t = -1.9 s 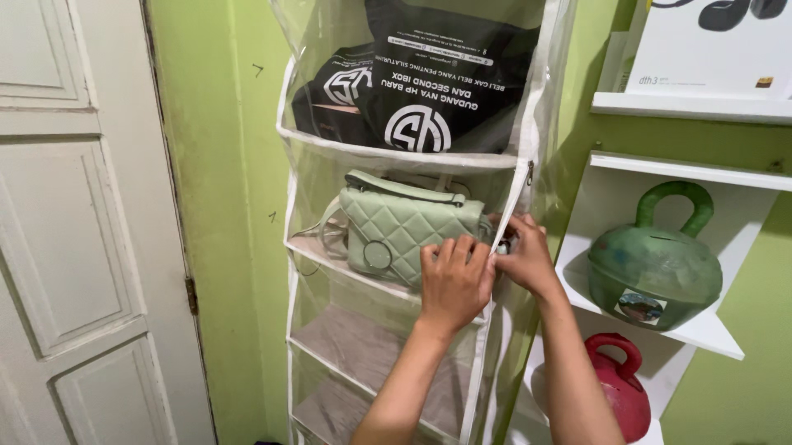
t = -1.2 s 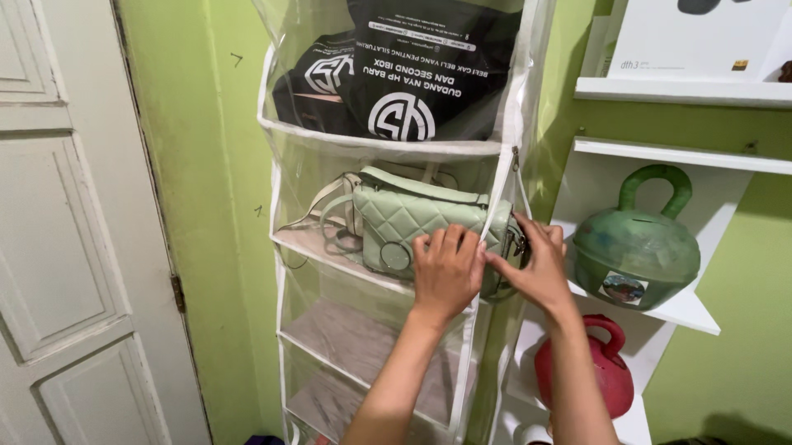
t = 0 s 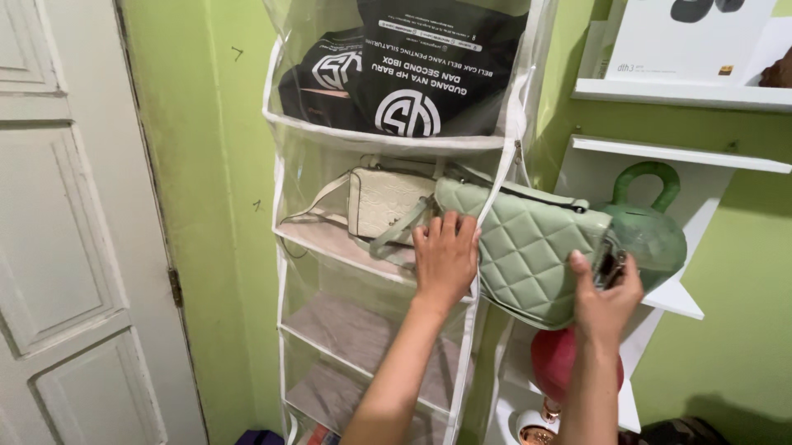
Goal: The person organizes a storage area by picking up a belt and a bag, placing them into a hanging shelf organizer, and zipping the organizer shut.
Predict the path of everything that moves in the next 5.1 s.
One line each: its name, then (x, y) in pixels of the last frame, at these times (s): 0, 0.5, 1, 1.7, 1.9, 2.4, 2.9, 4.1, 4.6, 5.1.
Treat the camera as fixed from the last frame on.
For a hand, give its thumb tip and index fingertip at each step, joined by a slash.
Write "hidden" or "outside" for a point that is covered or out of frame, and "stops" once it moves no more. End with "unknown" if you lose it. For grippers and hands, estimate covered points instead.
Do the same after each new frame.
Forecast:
mint green quilted handbag: (526, 251) (557, 270) (603, 303) (653, 353) (662, 370) (633, 405) (599, 424) (494, 418) (481, 416) (480, 421)
cream leather handbag: (394, 205) (394, 205) (394, 205) (394, 205) (394, 205) (394, 205) (394, 205) (394, 205) (422, 232) (428, 224)
left hand: (479, 234)/(472, 228) (480, 238)/(471, 226) (497, 285)/(490, 252) (509, 318)/(498, 259) (518, 314)/(502, 262) (532, 352)/(540, 357) (545, 383)/(546, 375) (469, 389)/(456, 371) (454, 398)/(440, 373) (447, 420)/(435, 393)
right hand: (575, 256)/(594, 254) (602, 288)/(634, 278) (655, 351)/(684, 354) (723, 429)/(770, 423) outside outside outside (535, 321)/(527, 303) (485, 266)/(487, 259) (480, 253)/(491, 248)

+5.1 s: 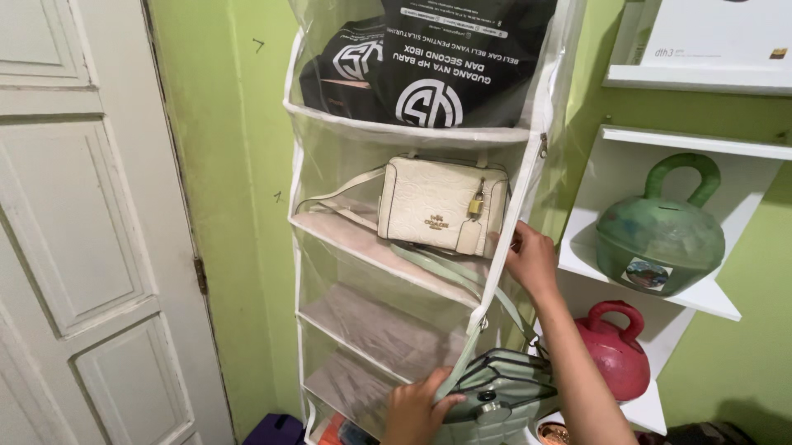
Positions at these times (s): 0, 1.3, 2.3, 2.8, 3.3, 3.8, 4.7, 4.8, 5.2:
mint green quilted handbag: (495, 398) outside outside outside outside outside outside outside outside
cream leather handbag: (441, 208) (484, 225) (484, 225) (484, 225) (484, 225) (484, 225) hidden hidden hidden
left hand: (463, 398)/(450, 372) outside/(463, 437) outside outside outside outside outside outside outside
right hand: (492, 236)/(503, 231) (546, 353)/(546, 343) outside outside outside outside outside outside outside

